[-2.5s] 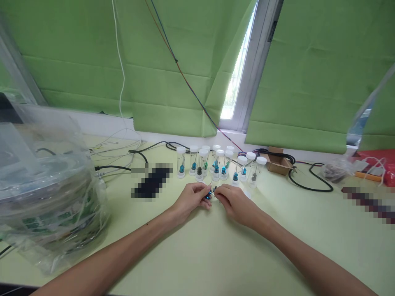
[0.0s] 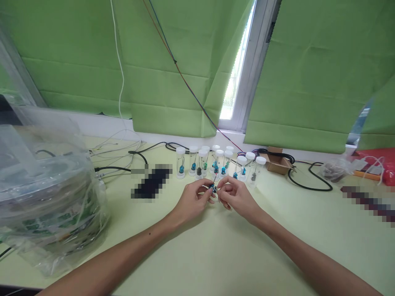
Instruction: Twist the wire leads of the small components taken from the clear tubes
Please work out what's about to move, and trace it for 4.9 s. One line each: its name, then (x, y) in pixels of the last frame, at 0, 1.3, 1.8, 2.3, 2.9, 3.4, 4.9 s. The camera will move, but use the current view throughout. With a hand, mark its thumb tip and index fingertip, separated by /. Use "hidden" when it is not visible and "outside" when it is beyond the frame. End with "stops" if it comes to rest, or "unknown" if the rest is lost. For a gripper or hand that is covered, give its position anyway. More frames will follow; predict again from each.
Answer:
right hand: (220, 194)/(220, 190) (219, 193)/(217, 194) (218, 195)/(216, 193) (219, 195)/(218, 193) (220, 197)/(216, 197) (221, 197)/(217, 198) (218, 195)/(219, 194)

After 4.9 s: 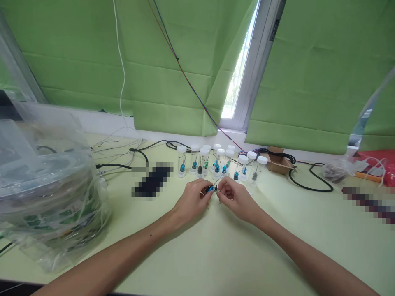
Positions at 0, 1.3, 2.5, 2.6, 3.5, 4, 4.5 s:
left hand: (213, 191)/(216, 190) (216, 190)/(217, 191) (217, 187)/(214, 189) (217, 187)/(215, 188) (216, 186)/(211, 184) (217, 186)/(215, 181) (218, 187)/(217, 184)
right hand: (219, 193)/(220, 192) (218, 191)/(214, 192) (219, 184)/(214, 195) (221, 183)/(214, 192) (226, 178)/(218, 185) (228, 177)/(220, 185) (227, 177)/(222, 184)

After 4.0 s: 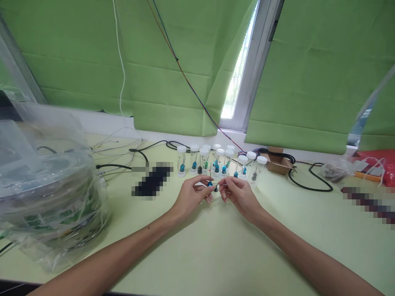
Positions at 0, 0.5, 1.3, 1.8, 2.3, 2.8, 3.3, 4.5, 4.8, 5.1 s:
left hand: (216, 186)/(215, 181) (218, 187)/(217, 184) (216, 185)/(214, 185) (215, 183)/(212, 184) (216, 183)/(212, 185) (216, 184)/(212, 185) (216, 184)/(213, 185) (216, 187)/(214, 189) (216, 187)/(215, 190) (214, 185)/(213, 186)
right hand: (227, 177)/(219, 185) (227, 177)/(222, 184) (224, 179)/(221, 183) (222, 186)/(221, 175) (223, 188)/(217, 182) (224, 187)/(221, 188) (224, 186)/(222, 191) (220, 186)/(229, 195) (220, 185)/(229, 195) (222, 179)/(223, 191)

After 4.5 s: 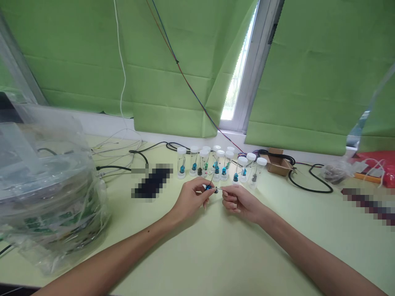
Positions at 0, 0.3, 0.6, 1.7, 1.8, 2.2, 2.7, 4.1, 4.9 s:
right hand: (220, 188)/(230, 196) (220, 187)/(230, 196) (223, 181)/(224, 192) (223, 191)/(218, 190) (224, 190)/(219, 191) (223, 184)/(223, 196) (221, 183)/(224, 195) (223, 188)/(222, 188) (223, 189)/(225, 197)

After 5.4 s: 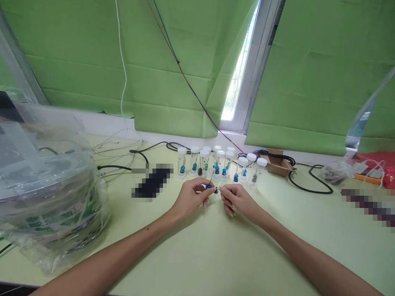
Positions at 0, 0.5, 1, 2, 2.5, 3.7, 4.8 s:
right hand: (220, 187)/(226, 202) (220, 187)/(229, 201) (221, 190)/(219, 184) (224, 188)/(226, 199) (220, 185)/(222, 198) (224, 188)/(222, 190) (220, 186)/(227, 198)

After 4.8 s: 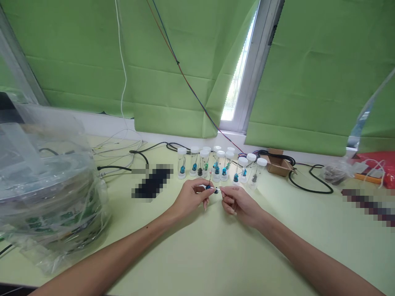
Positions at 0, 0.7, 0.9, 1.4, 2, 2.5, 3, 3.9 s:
right hand: (220, 186)/(227, 198) (224, 184)/(220, 187) (226, 188)/(218, 185) (222, 191)/(219, 191) (222, 189)/(224, 197) (221, 184)/(224, 197) (221, 184)/(223, 194) (223, 190)/(219, 192)

